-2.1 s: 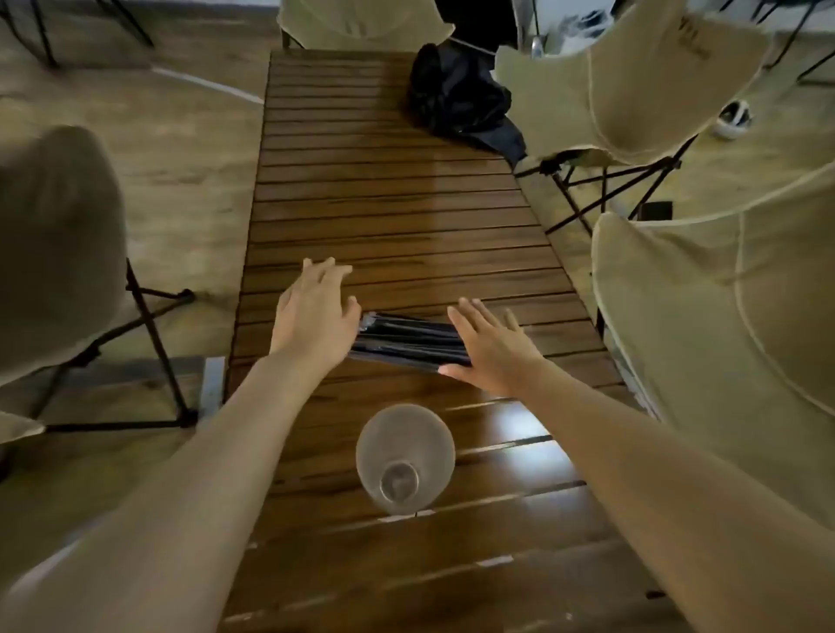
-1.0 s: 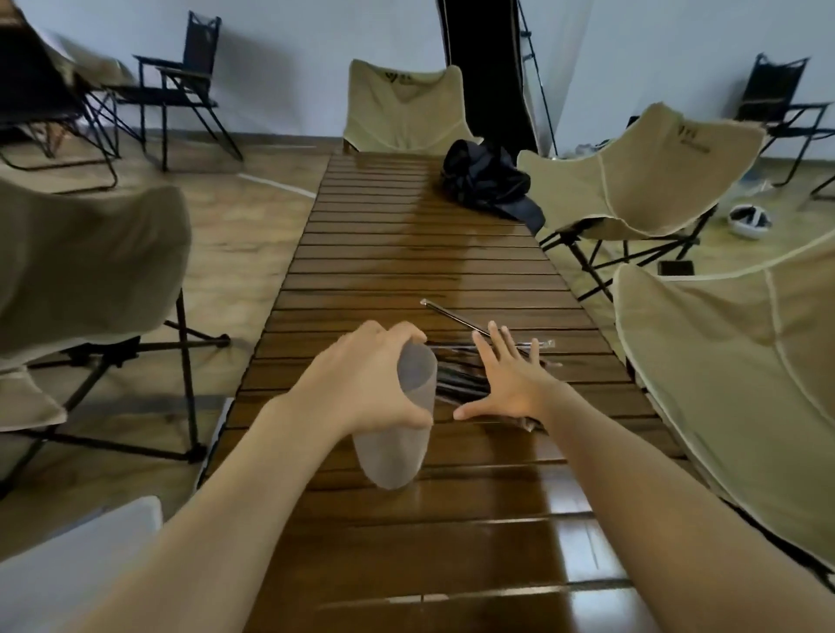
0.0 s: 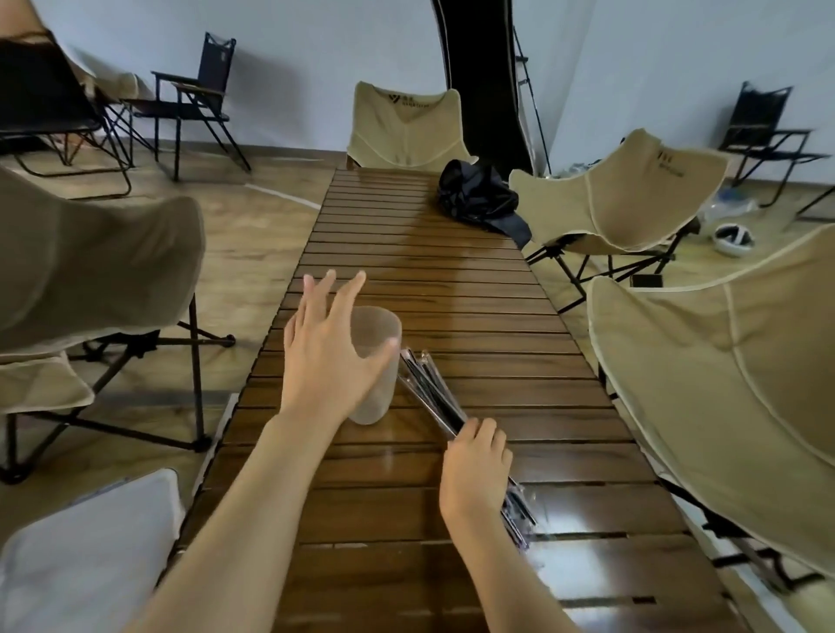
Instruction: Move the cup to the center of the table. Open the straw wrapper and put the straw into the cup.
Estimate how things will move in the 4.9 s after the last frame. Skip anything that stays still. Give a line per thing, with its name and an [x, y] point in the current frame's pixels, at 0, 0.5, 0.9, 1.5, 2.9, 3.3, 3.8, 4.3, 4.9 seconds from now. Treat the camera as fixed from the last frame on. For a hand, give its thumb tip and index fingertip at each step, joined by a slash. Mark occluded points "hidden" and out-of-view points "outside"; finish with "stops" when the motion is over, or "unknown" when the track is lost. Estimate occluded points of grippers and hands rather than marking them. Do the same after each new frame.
frosted plastic cup: [372, 365] [372, 365] [374, 367] [350, 410] [362, 430] stops
bundle of wrapped black straws: [459, 431] [477, 445] [476, 452] [484, 457] [503, 499] stops
black straw: hidden hidden hidden hidden [466, 416] [458, 404] [446, 408] [455, 415] [469, 425]
clear plastic straw wrapper: hidden hidden hidden hidden [466, 416] [458, 404] [446, 408] [458, 415] [478, 428]
left hand: [395, 339]/[361, 273] [389, 425]/[314, 377] [400, 413]/[323, 364] [389, 460]/[326, 413] [454, 394]/[479, 391] [399, 378]/[417, 366] [373, 385]/[397, 372] [404, 393]/[434, 388] [393, 393]/[415, 387]
right hand: [454, 442]/[472, 418] [475, 452]/[489, 438] [463, 458]/[487, 412] [479, 459]/[481, 414] [545, 468]/[551, 507] [561, 447]/[548, 434] [549, 444]/[536, 451] [548, 448]/[539, 451] [554, 459]/[545, 454]

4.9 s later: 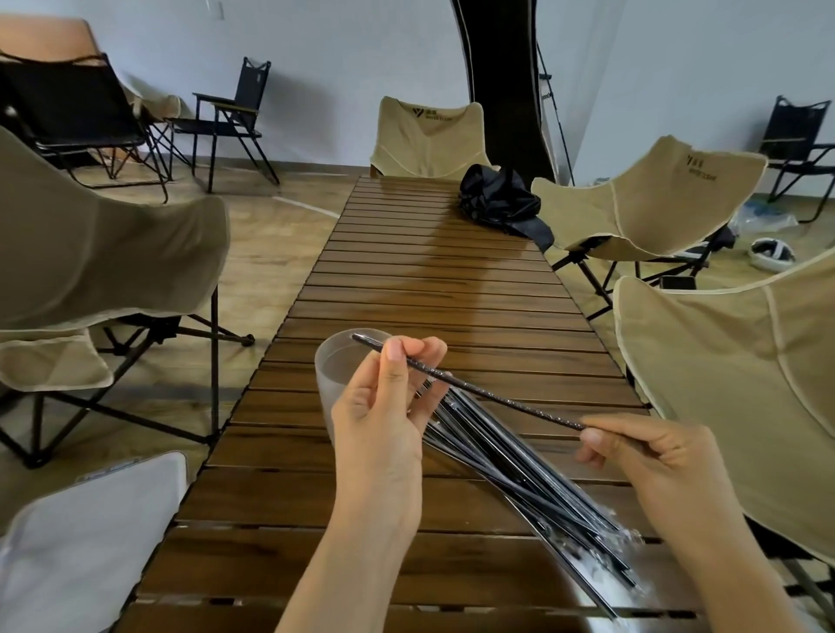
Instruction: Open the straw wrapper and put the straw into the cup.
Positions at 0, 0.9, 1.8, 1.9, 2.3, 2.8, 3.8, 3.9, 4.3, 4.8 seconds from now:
black straw: [483, 392] [473, 393] [514, 411] [511, 416] [493, 457] [483, 461] [477, 472] [477, 475] [478, 463] [472, 477]
clear plastic straw wrapper: [493, 395] [494, 399] [532, 414] [531, 417] [527, 451] [519, 457] [545, 464] [544, 476] [539, 457] [535, 472]
left hand: [400, 348]/[425, 343] [383, 343]/[417, 336] [474, 393]/[483, 371] [476, 414]/[472, 396] [457, 455]/[464, 442] [451, 455]/[454, 450] [457, 460]/[454, 466] [456, 461]/[456, 460] [457, 458]/[449, 466] [456, 473]/[452, 481]
right hand: [578, 440]/[568, 429] [572, 437]/[562, 421] [542, 432]/[532, 419] [551, 432]/[540, 421] [569, 451]/[560, 456] [539, 455]/[541, 476] [469, 465]/[457, 462] [454, 469]/[444, 468] [484, 454]/[475, 465] [460, 475]/[454, 482]

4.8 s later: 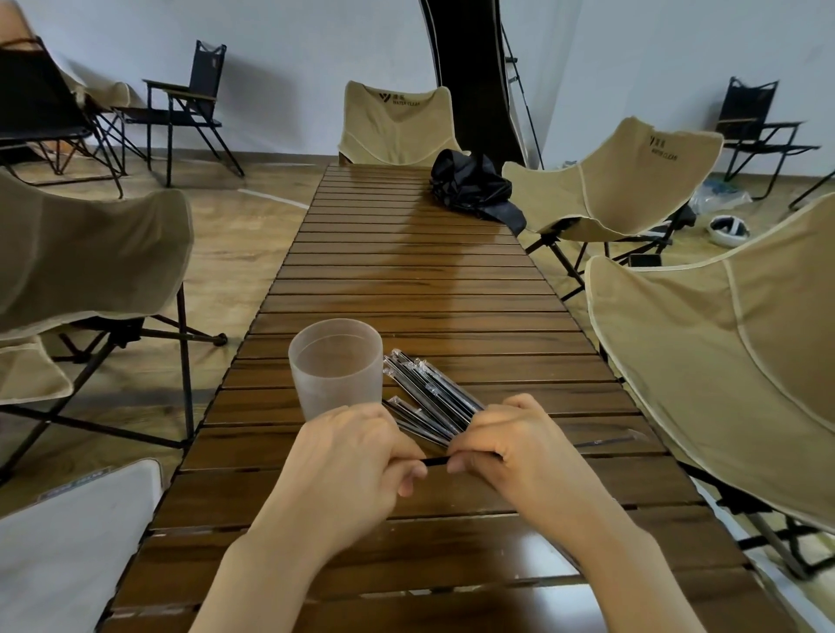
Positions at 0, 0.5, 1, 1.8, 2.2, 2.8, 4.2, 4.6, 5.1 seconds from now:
black straw: [454, 459] [445, 454] [429, 448] [407, 451] [402, 451] [402, 450] [427, 400] [454, 382] [446, 378]
clear plastic straw wrapper: [515, 450] [472, 451] [469, 442] [466, 447] [502, 445] [560, 437] [613, 516] stops
left hand: [438, 457]/[434, 466] [403, 456]/[388, 482] [377, 452]/[372, 480] [334, 456]/[335, 473] [329, 455]/[334, 470] [326, 458]/[331, 474] [347, 434]/[359, 449] [362, 445]/[383, 435] [368, 467]/[380, 465]
right hand: [443, 459]/[437, 466] [475, 454]/[468, 459] [530, 446]/[511, 437] [522, 438]/[514, 445] [539, 441]/[534, 454] [534, 446]/[535, 455] [522, 404]/[518, 382] [529, 349]/[507, 327] [511, 315]/[538, 300]

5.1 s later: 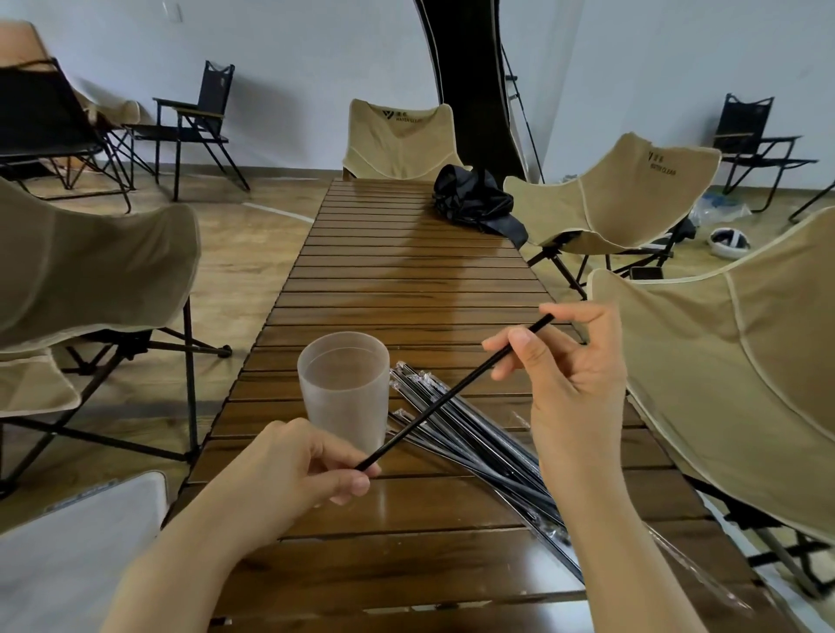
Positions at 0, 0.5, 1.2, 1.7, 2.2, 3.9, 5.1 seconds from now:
frosted plastic cup: [346, 395] [346, 395] [343, 404] [339, 398] [328, 393] [336, 394] [336, 394]
black straw: [454, 392] [426, 304] [320, 388] stops
black straw: hidden hidden hidden hidden [486, 420] [444, 452] [439, 468]
clear plastic straw wrapper: hidden hidden hidden hidden [486, 420] [433, 453] [425, 469]
left hand: [376, 480]/[389, 478] [355, 406]/[374, 386] [344, 408]/[344, 373] [341, 399]/[315, 366] [332, 407]/[311, 375] [383, 421]/[403, 430] [392, 452]/[404, 464]
right hand: [518, 330]/[544, 315] [439, 296]/[504, 199] [370, 384]/[360, 364] [457, 467]/[460, 459] [474, 408]/[471, 407] [485, 441]/[489, 455] [479, 461]/[474, 461]

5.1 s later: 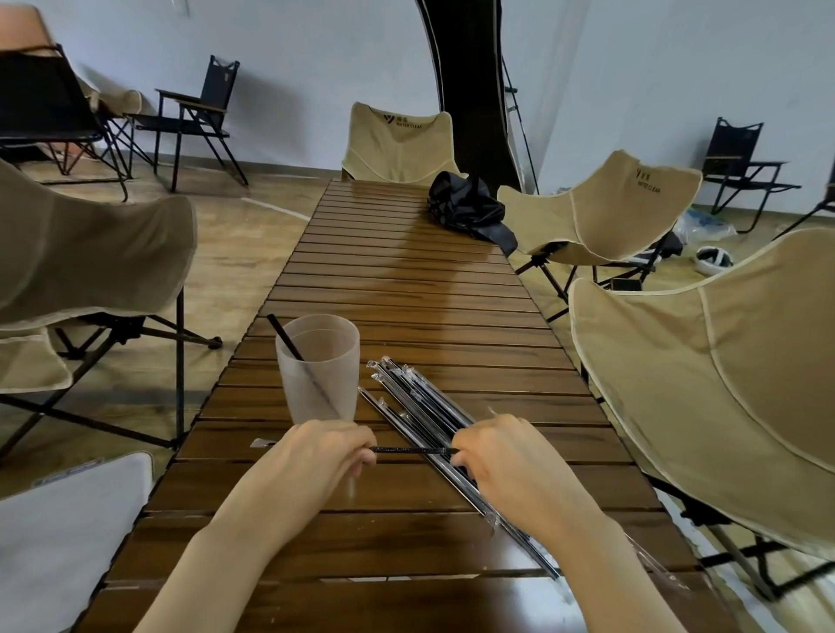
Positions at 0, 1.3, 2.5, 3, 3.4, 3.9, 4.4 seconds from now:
black straw: [411, 450] [410, 456] [413, 439] [417, 426] [438, 429] [436, 457] [444, 457]
clear plastic straw wrapper: [398, 450] [396, 456] [382, 438] [349, 425] [316, 443] [325, 458] [342, 465]
left hand: [369, 433]/[379, 445] [372, 440]/[378, 451] [337, 434]/[340, 458] [313, 429]/[326, 443] [321, 444]/[319, 460] [335, 446]/[334, 459] [351, 471]/[344, 495]
right hand: [449, 445]/[445, 447] [443, 450]/[447, 459] [501, 449]/[517, 485] [525, 434]/[518, 446] [534, 423]/[524, 422] [483, 455]/[472, 457] [486, 447]/[475, 456]

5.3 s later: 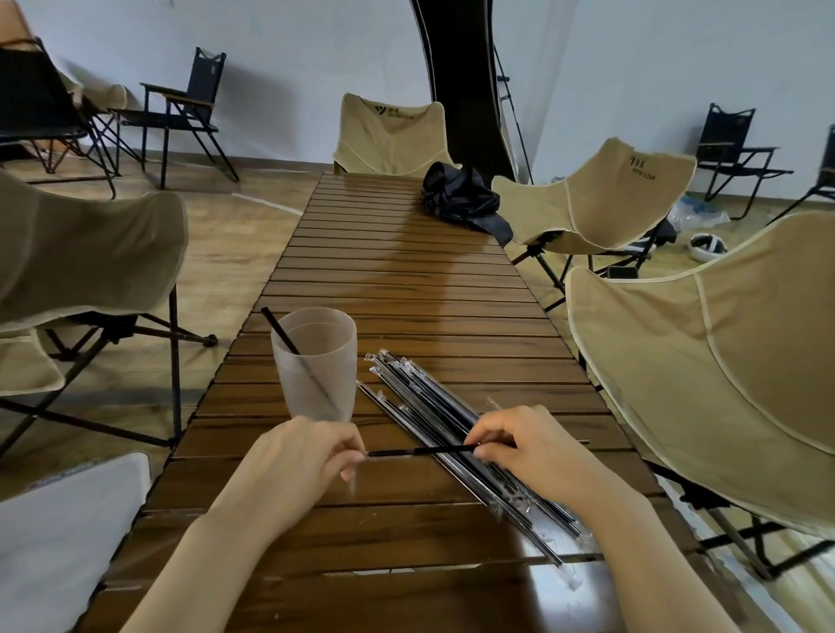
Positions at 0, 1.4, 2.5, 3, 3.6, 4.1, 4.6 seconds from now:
black straw: [463, 448] [474, 330] [302, 355] stops
clear plastic straw wrapper: [359, 456] [315, 509] [315, 509] [318, 516] [353, 485] [462, 434] [570, 445]
left hand: [372, 448]/[372, 455] [383, 469]/[390, 461] [361, 467]/[375, 463] [338, 527]/[348, 518] [380, 470]/[391, 458] [402, 461]/[407, 441] [397, 460]/[403, 463]
right hand: [469, 447]/[457, 449] [471, 342]/[465, 330] [390, 372]/[391, 364] [453, 473]/[460, 460] [389, 497]/[388, 492] [491, 433]/[487, 437] [609, 462]/[598, 469]

